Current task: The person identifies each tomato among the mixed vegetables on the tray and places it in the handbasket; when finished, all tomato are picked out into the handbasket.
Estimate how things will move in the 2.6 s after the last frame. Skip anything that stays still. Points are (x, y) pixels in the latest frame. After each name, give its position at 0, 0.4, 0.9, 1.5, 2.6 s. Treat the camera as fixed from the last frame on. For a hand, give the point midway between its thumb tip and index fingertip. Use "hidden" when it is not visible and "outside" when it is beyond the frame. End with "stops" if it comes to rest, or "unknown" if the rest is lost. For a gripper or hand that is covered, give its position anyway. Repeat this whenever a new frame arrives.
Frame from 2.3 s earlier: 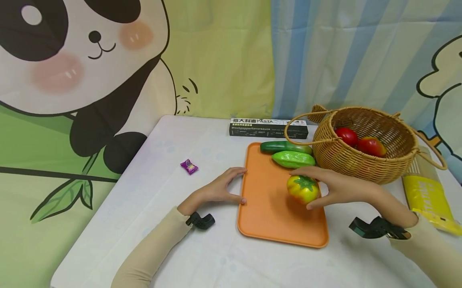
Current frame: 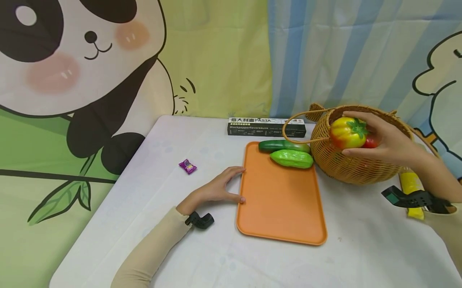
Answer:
yellow-orange tomato with green stem: (349, 133) (356, 126) (360, 127) (358, 130) hidden
right hand: (346, 134) (353, 126) (357, 125) (357, 130) unknown

